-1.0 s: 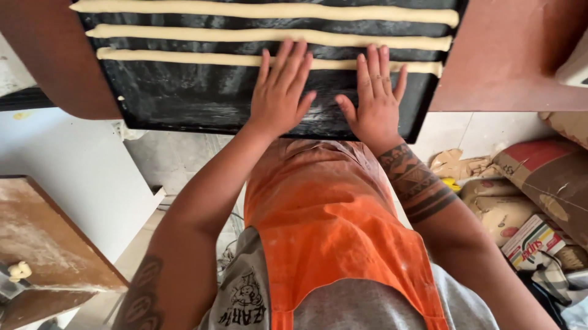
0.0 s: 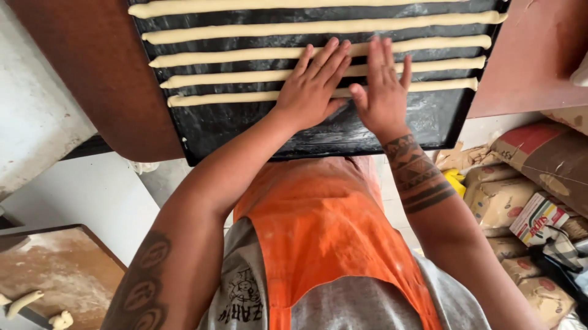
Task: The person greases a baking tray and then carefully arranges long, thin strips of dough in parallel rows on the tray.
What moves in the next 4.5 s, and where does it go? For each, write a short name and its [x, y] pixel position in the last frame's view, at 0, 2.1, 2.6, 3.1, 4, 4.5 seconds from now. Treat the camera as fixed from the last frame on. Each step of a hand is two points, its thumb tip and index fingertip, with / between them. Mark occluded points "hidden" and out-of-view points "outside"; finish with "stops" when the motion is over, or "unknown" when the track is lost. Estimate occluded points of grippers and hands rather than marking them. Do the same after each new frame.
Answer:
long thin dough strip: hidden hidden outside [339, 46] [315, 121] [302, 112]

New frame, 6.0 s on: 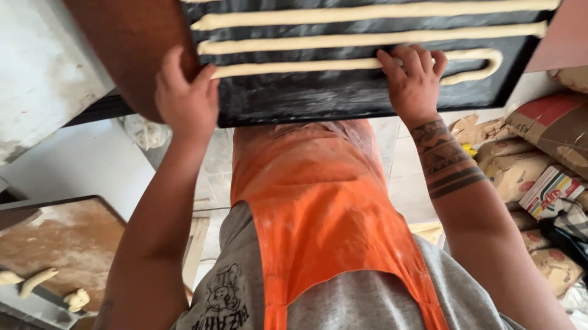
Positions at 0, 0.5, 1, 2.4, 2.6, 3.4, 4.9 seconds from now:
long thin dough strip: [372, 63] [356, 61] [355, 63] [356, 59] [352, 64] [350, 65] [372, 63]
left hand: [214, 78]/[210, 65] [384, 69]/[402, 52] [456, 60]/[469, 49] [514, 54]/[525, 49] [496, 65]/[525, 44] [473, 98]/[502, 57] [166, 224]/[159, 220]
right hand: [388, 61]/[383, 53] [484, 69]/[501, 70] [525, 72]/[531, 57] [554, 39]/[573, 42] [545, 43]/[572, 25] [509, 75]/[519, 44] outside

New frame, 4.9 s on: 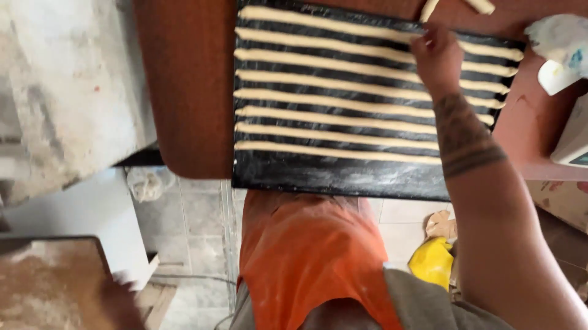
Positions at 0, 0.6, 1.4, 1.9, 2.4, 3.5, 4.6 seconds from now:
long thin dough strip: hidden outside [400, 111] [384, 180] [369, 178] [349, 179] [347, 181]
left hand: [140, 279]/[134, 274] [220, 256]/[218, 251] [255, 74]/[257, 66] [270, 197]/[268, 189] [252, 187]/[254, 179] [237, 167]/[239, 166] [236, 168]/[234, 165]
right hand: [420, 38]/[422, 43] outside unknown

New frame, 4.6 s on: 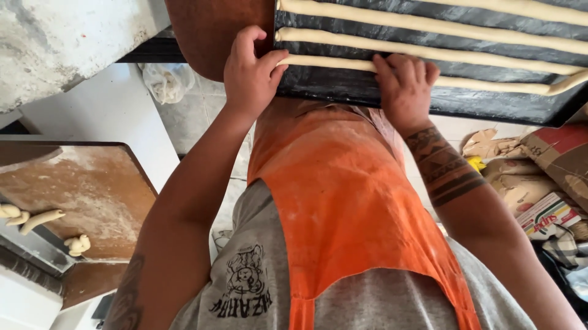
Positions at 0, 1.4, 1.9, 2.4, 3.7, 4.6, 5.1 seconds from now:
long thin dough strip: [439, 81] [445, 75] [449, 75] [450, 77] [441, 77] [461, 77] [438, 74]
left hand: [284, 57]/[282, 51] [457, 88]/[483, 71] [485, 87]/[510, 77] [509, 85]/[523, 85] [566, 84]/[574, 87] [553, 84]/[570, 85] [522, 125]/[565, 100]
right hand: [378, 67]/[378, 56] outside outside outside [578, 84]/outside outside [576, 110]/[587, 86]

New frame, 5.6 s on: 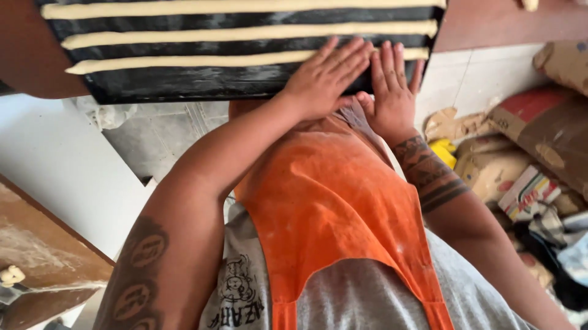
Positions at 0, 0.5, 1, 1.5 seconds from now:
left hand: [359, 104]/[370, 57] [293, 107]/[296, 62] [279, 89]/[280, 41] [306, 88]/[322, 43]
right hand: [357, 97]/[374, 53] [298, 99]/[315, 51] [265, 80]/[288, 35] [338, 55]/[376, 18]

